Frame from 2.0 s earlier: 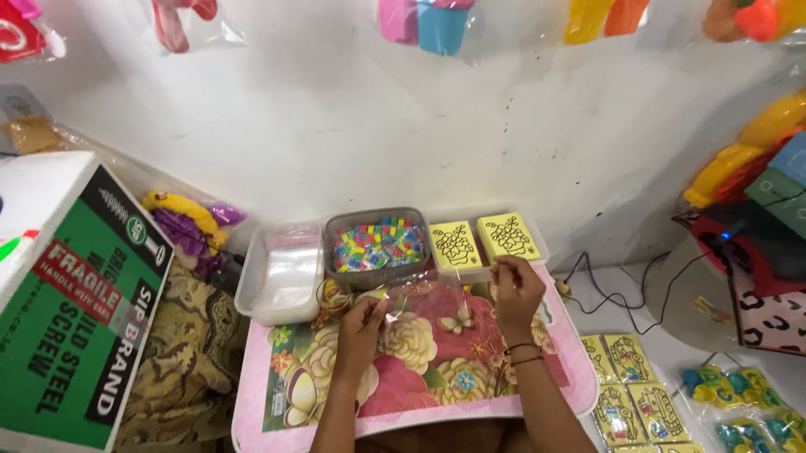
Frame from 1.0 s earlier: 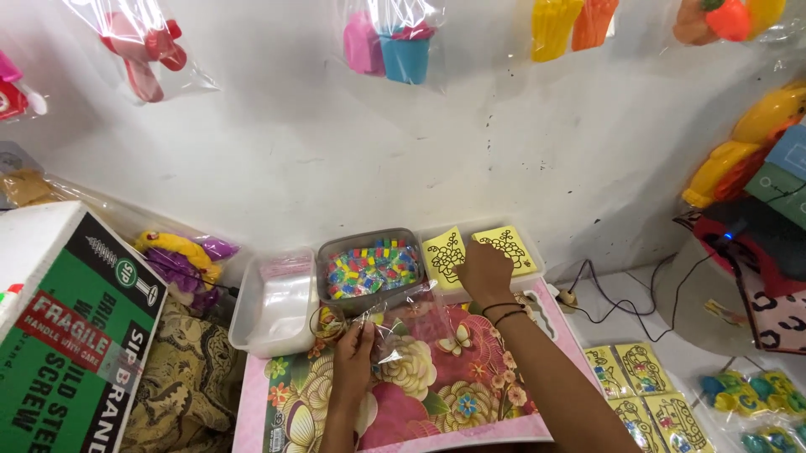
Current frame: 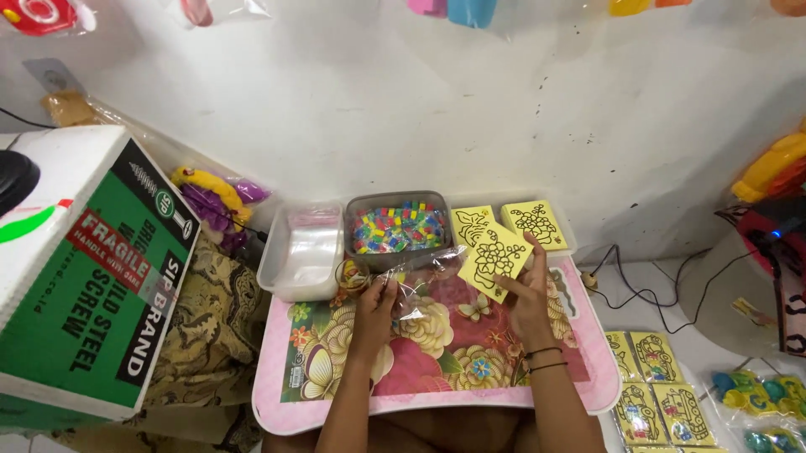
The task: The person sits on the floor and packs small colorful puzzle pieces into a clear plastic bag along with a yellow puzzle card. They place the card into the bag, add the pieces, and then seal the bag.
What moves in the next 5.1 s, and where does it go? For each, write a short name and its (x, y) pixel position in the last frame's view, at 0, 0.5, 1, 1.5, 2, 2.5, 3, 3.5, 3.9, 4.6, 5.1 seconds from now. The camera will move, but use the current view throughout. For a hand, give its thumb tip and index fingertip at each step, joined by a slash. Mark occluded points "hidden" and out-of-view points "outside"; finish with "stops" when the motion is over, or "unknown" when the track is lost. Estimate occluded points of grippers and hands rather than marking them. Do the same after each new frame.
clear plastic bag: (424, 284) (431, 285) (433, 287) (434, 287) (437, 288) stops
yellow card with flower drawing: (495, 260) (498, 276) (499, 271) (497, 269) (498, 266) (492, 267) (463, 280) (458, 288) (445, 286) (428, 293) (429, 296)
left hand: (394, 281)/(401, 297) (396, 283)/(403, 303) (400, 287)/(407, 301) (403, 289)/(407, 303) (407, 292)/(409, 306) (408, 295)/(411, 305) (409, 294)/(413, 302) (409, 295)/(411, 300) (413, 299)/(411, 298) (412, 300)/(403, 312) (419, 305)/(410, 294)
right hand: (491, 277)/(523, 234) (502, 287)/(523, 249) (508, 282)/(530, 249) (509, 275)/(534, 248) (512, 271)/(537, 251) (508, 271)/(533, 259) (482, 286)/(499, 259) (471, 284)/(484, 271) (473, 286)/(474, 282) (459, 296)/(460, 285) (460, 303)/(463, 280)

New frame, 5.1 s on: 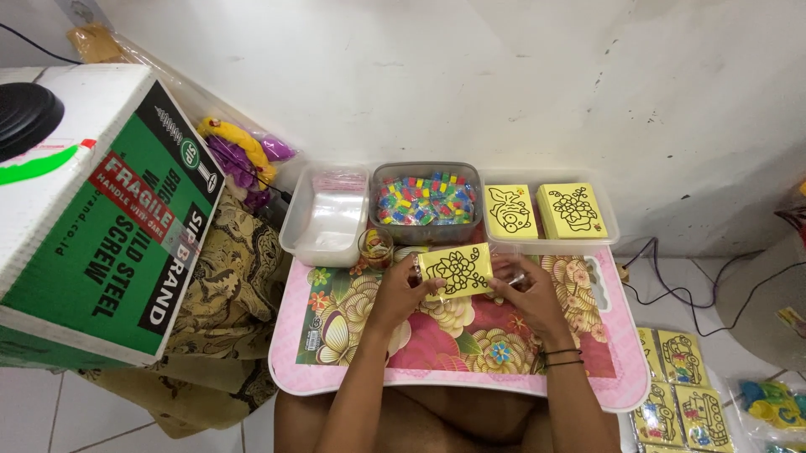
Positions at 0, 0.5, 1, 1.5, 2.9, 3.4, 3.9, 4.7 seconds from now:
left hand: (445, 280)/(436, 268) (436, 272)/(428, 264) (437, 267)/(433, 265) (434, 269)/(434, 258) (434, 267)/(430, 249) (434, 268)/(427, 245) (426, 274)/(425, 247) (422, 288)/(423, 243)
right hand: (488, 283)/(494, 259) (493, 275)/(496, 262) (491, 274)/(488, 265) (501, 269)/(497, 258) (506, 266)/(503, 298) (498, 273)/(491, 276) (498, 273)/(491, 268) (497, 273)/(489, 265)

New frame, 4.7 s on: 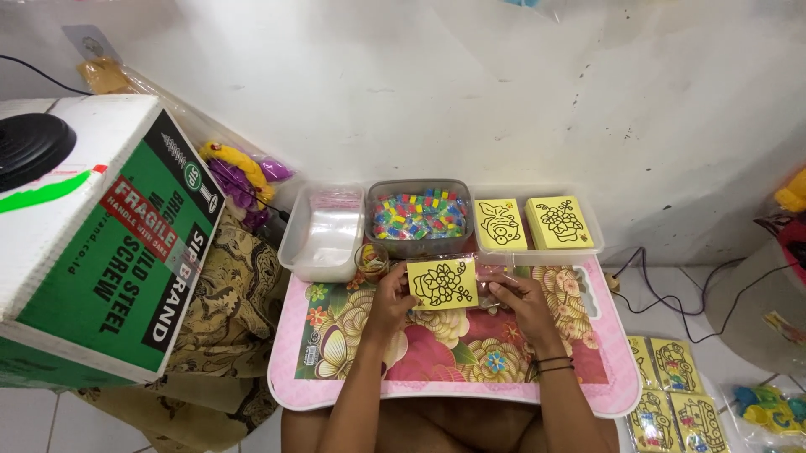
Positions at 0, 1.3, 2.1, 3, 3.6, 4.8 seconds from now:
clear plastic bag: (458, 283) (459, 278) (456, 273) (446, 274) (443, 276) (459, 272)
small packet of colorful pieces: hidden hidden hidden hidden (397, 232) (530, 271)
left hand: (418, 301)/(418, 258) (423, 281)/(414, 256) stops
right hand: (489, 284)/(481, 277) (490, 285)/(483, 268) (523, 263)/(513, 271) (403, 233)/(404, 232) (389, 238)/(404, 235) (530, 273)/(536, 259)

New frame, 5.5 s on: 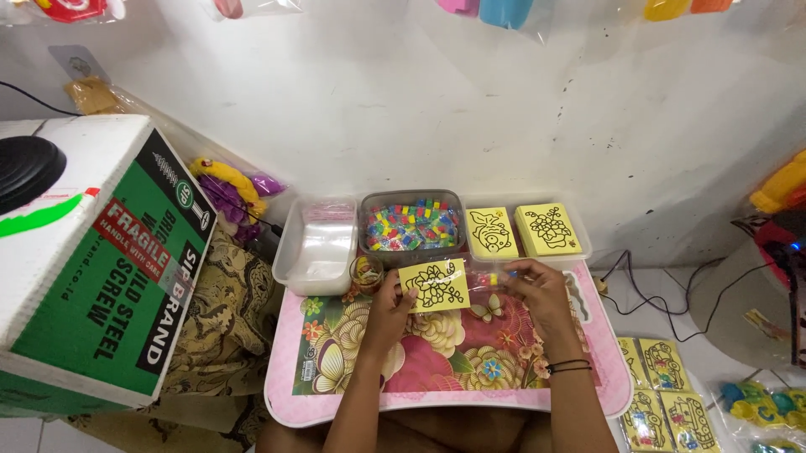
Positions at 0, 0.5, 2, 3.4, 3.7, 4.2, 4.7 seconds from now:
clear plastic bag: (452, 284) (455, 288) (463, 316) stops
yellow card with flower drawing: (435, 286) (440, 291) (452, 316) stops
small packet of colorful pieces: (500, 277) (474, 283) (450, 301) (446, 296) stops
left hand: (413, 288)/(412, 271) (418, 293)/(417, 271) (436, 307)/(436, 312) (433, 305)/(438, 304) stops
right hand: (501, 278)/(506, 264) (493, 284)/(497, 270) (469, 302)/(471, 299) (464, 303)/(467, 303) (463, 305)/(467, 301) stops

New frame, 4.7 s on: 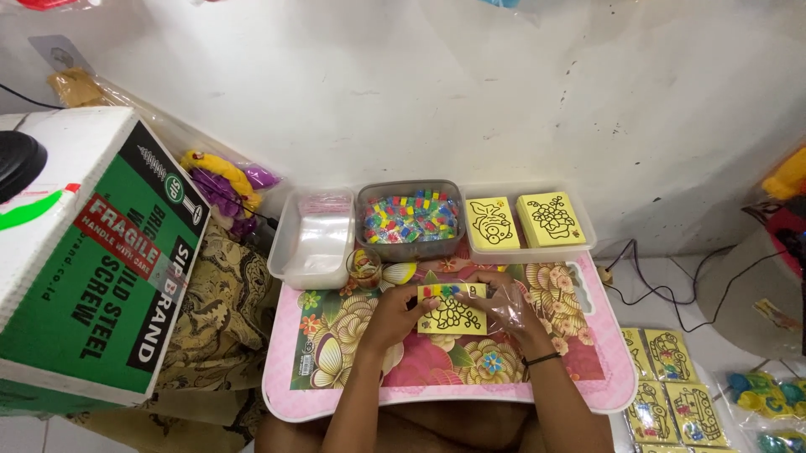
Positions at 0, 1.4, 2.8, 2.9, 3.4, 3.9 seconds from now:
clear plastic bag: (467, 308) (460, 296) (453, 292) (455, 292) (462, 289) (453, 289)
yellow card with flower drawing: (452, 308) (446, 298) (442, 295) (444, 295) (451, 293) (443, 290)
small packet of colorful pieces: (442, 291) (432, 282) hidden hidden hidden (433, 276)
left hand: (430, 301)/(435, 294) (425, 293)/(430, 289) (423, 286)/(408, 307) (421, 284)/(409, 309) (417, 287)/(417, 306) (427, 292)/(428, 289)
right hand: (456, 300)/(467, 299) (494, 263)/(496, 270) (378, 259)/(378, 259) (381, 260)/(384, 260) (365, 262)/(378, 262) (432, 232)/(429, 232)

